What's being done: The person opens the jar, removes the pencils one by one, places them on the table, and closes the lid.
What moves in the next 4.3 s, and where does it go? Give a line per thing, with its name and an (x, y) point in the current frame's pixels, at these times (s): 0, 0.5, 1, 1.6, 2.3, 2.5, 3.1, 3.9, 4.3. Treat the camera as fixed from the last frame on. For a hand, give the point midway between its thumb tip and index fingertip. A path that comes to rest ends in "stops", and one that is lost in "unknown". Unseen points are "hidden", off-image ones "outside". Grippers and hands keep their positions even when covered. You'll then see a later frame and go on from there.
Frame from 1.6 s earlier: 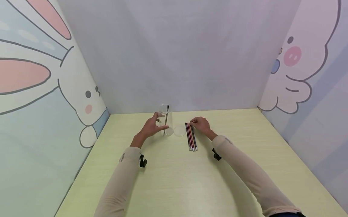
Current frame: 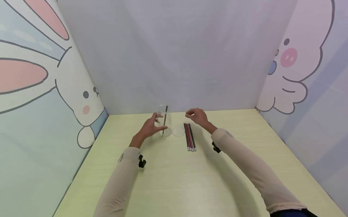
dark pencil: (165, 120) (165, 120) (165, 120) (164, 121) (163, 121) (163, 121) (161, 121) (164, 111) (164, 104)
right hand: (186, 115) (177, 108) (169, 104) (164, 106) (162, 108) (161, 108) (159, 108) (160, 95) (161, 86)

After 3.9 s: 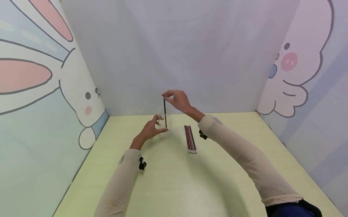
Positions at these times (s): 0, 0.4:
right hand: (162, 96) (164, 88)

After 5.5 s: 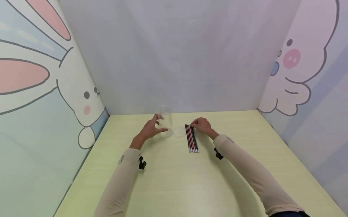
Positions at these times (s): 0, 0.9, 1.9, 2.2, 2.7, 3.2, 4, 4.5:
round translucent jar lid: (179, 132) (179, 132) (179, 132) (179, 132) (179, 118) (175, 103) (165, 109) (165, 109)
right hand: (192, 125) (192, 124) (176, 134) (176, 133) (176, 119) (171, 104) (160, 111) (160, 111)

